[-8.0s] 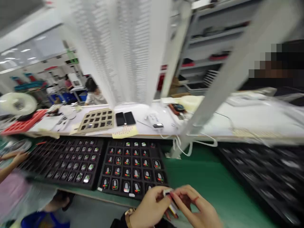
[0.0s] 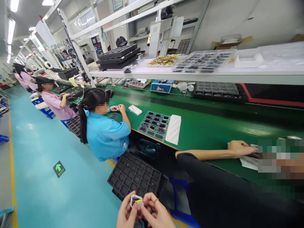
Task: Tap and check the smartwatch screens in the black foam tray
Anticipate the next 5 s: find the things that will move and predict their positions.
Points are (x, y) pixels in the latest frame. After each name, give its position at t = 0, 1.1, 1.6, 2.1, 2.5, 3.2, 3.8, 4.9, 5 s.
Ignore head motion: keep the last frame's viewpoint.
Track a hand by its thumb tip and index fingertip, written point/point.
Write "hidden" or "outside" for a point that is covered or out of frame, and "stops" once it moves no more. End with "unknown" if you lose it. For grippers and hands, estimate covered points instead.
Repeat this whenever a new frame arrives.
small white smartwatch assembly with yellow battery: (137, 202) (138, 193) (101, 187) (90, 181) (92, 177) (108, 166) (106, 162) (123, 167) (121, 173)
left hand: (136, 203)/(135, 193) (131, 204)/(131, 188) (101, 187)/(106, 180) (88, 180)/(95, 177) (87, 180)/(89, 171) (104, 171)/(108, 161) (101, 169)/(105, 161) (99, 186)/(103, 180) unknown
right hand: (140, 204)/(144, 205) (140, 198)/(137, 186) (99, 193)/(104, 186) (88, 182)/(95, 179) (88, 178)/(96, 174) (105, 166)/(109, 164) (105, 162)/(108, 160) (122, 168)/(125, 164) (120, 175)/(124, 170)

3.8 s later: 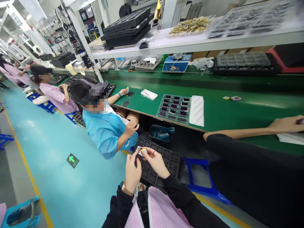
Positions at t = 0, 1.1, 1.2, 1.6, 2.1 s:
small white smartwatch assembly with yellow battery: (141, 151) (168, 155) (168, 161) (145, 180) (206, 227)
left hand: (137, 159)/(138, 151) (139, 177)/(137, 170) unknown
right hand: (142, 151)/(141, 149) (171, 157)/(166, 152) (172, 164)/(167, 158) (146, 182)/(146, 175) outside/(198, 216)

